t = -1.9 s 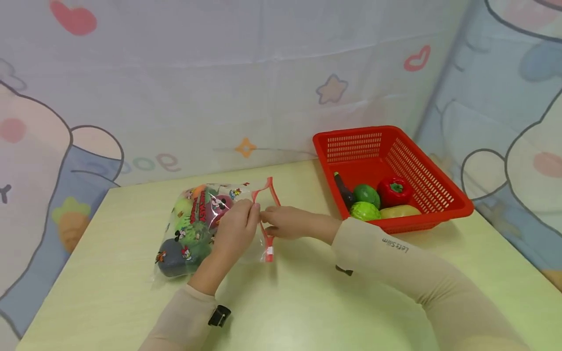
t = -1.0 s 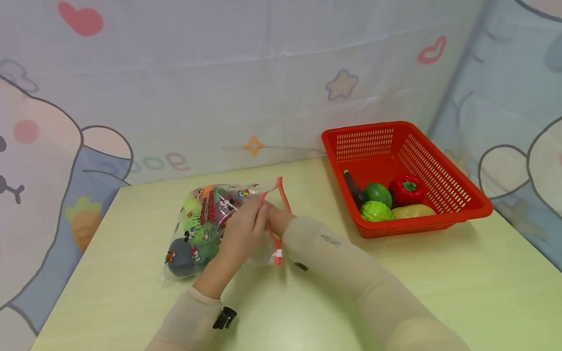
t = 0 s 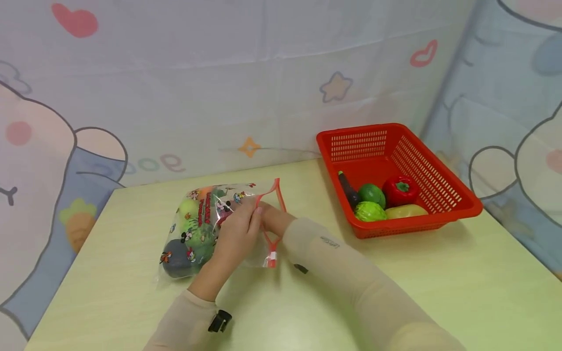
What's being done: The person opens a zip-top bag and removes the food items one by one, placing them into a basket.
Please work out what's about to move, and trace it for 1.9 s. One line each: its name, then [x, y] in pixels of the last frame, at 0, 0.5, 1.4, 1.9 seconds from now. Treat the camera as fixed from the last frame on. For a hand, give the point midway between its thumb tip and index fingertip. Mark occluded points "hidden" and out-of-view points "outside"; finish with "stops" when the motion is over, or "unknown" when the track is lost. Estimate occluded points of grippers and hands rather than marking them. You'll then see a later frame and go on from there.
red bell pepper: hidden hidden [268, 218] [304, 171]
right hand: [237, 209] [244, 210] [261, 212] [297, 171]

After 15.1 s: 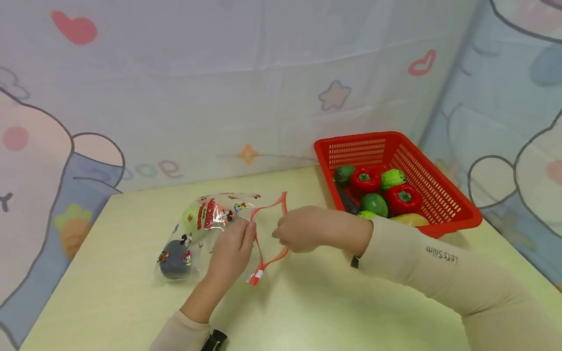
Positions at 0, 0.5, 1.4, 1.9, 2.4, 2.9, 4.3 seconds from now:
orange carrot: [220, 212] [220, 212] hidden hidden hidden [279, 227] hidden

